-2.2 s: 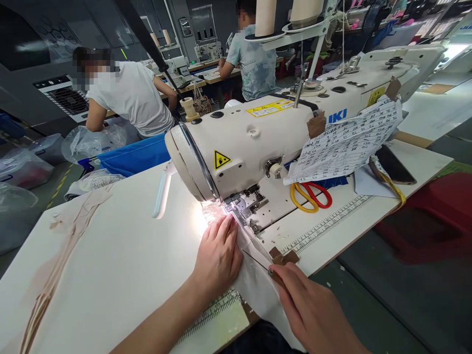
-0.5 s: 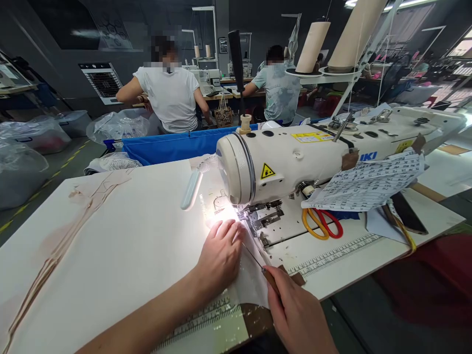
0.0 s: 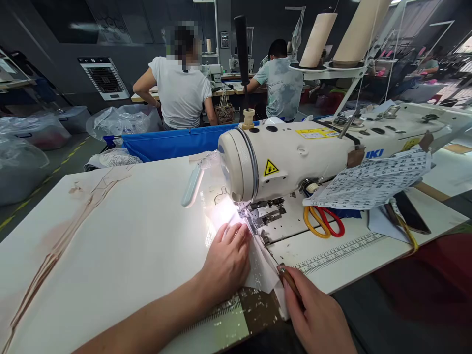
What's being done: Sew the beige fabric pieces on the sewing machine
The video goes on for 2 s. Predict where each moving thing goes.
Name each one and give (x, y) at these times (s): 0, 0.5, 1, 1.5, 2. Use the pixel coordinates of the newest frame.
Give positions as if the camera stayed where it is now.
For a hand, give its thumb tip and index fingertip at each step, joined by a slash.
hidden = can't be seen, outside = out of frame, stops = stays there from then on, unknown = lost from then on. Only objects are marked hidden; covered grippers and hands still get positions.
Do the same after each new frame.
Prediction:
wooden-handled awl: (286, 276) (297, 279) (297, 280) (299, 279) (267, 273)
pale beige fabric piece: (254, 256) (238, 226) (232, 221) (229, 217) (221, 207)
left hand: (248, 253)/(253, 236) (247, 257)/(253, 238) (250, 258)/(253, 239) (250, 256)/(251, 237) (244, 243)/(245, 237)
right hand: (289, 285)/(278, 271) (295, 284)/(285, 272) (295, 285)/(285, 271) (295, 282)/(288, 265) (264, 272)/(253, 263)

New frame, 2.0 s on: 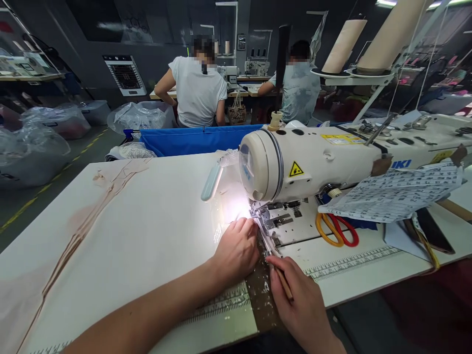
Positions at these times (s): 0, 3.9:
wooden-handled awl: (280, 273) outside
left hand: (255, 242)/(256, 237) (245, 291)/(252, 263)
right hand: (276, 271)/(265, 262) outside

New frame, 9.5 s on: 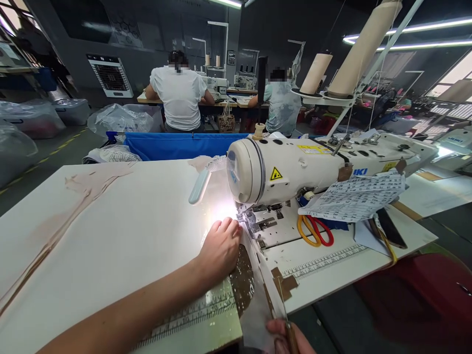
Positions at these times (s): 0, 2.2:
pale beige fabric piece: (257, 285) (259, 248)
left hand: (237, 240)/(239, 234) (246, 227)/(241, 236)

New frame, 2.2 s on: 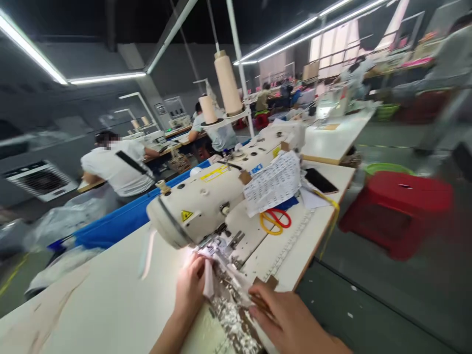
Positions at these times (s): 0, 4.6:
wooden-handled awl: (258, 300) (268, 295)
pale beige fabric piece: (225, 275) (243, 303)
left hand: (208, 263)/(210, 273) (206, 278)/(217, 265)
right hand: (252, 306)/(246, 308) (258, 305)/(255, 302)

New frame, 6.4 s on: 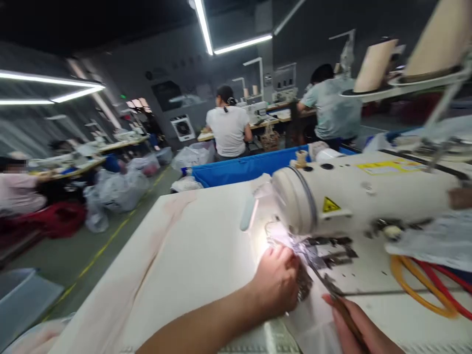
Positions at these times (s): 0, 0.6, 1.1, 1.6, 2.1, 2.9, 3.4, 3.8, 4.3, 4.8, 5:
wooden-handled awl: (339, 305) (342, 307) (345, 308) (326, 286) (324, 283) (321, 281) (338, 309) (355, 337) outside outside outside
pale beige fabric piece: (313, 310) (298, 285) (303, 297) (303, 295) (303, 295) (302, 293) (322, 348) (327, 349) (331, 343) (334, 345) (336, 346)
left hand: (292, 279)/(293, 268) (294, 270)/(291, 260) (294, 248)/(294, 261) (296, 246)/(294, 258) (297, 247)/(293, 259) (290, 252)/(294, 259) (297, 273)/(307, 268) (296, 281)/(306, 267) (300, 284)/(307, 264) (304, 294)/(311, 273) (307, 302)/(315, 279)

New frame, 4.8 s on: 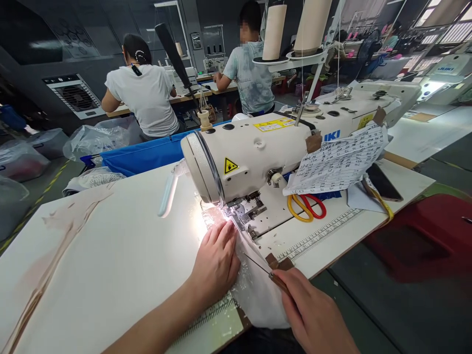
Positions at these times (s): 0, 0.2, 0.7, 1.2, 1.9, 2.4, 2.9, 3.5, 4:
wooden-handled awl: (276, 279) (274, 279) (263, 272) (254, 264) (266, 270) (281, 271) (283, 272) (280, 276) (238, 248)
pale beige fabric piece: (254, 278) (255, 278) (250, 274) (240, 265) (244, 254) (227, 227) (216, 221) (209, 217) (204, 213)
left hand: (234, 251)/(240, 231) (236, 256)/(243, 235) (236, 255)/(240, 233) (225, 242)/(232, 226) (235, 250)/(239, 234) (236, 252)/(239, 236) (239, 254)/(240, 236) (236, 248)/(238, 231) (230, 238)/(234, 233)
right hand: (288, 289)/(271, 278) (287, 285)/(269, 275) (274, 279)/(258, 268) (265, 270)/(250, 262) (273, 279)/(260, 268) (283, 275)/(273, 264) (281, 277)/(272, 263) (273, 276)/(261, 261) (243, 260)/(233, 250)

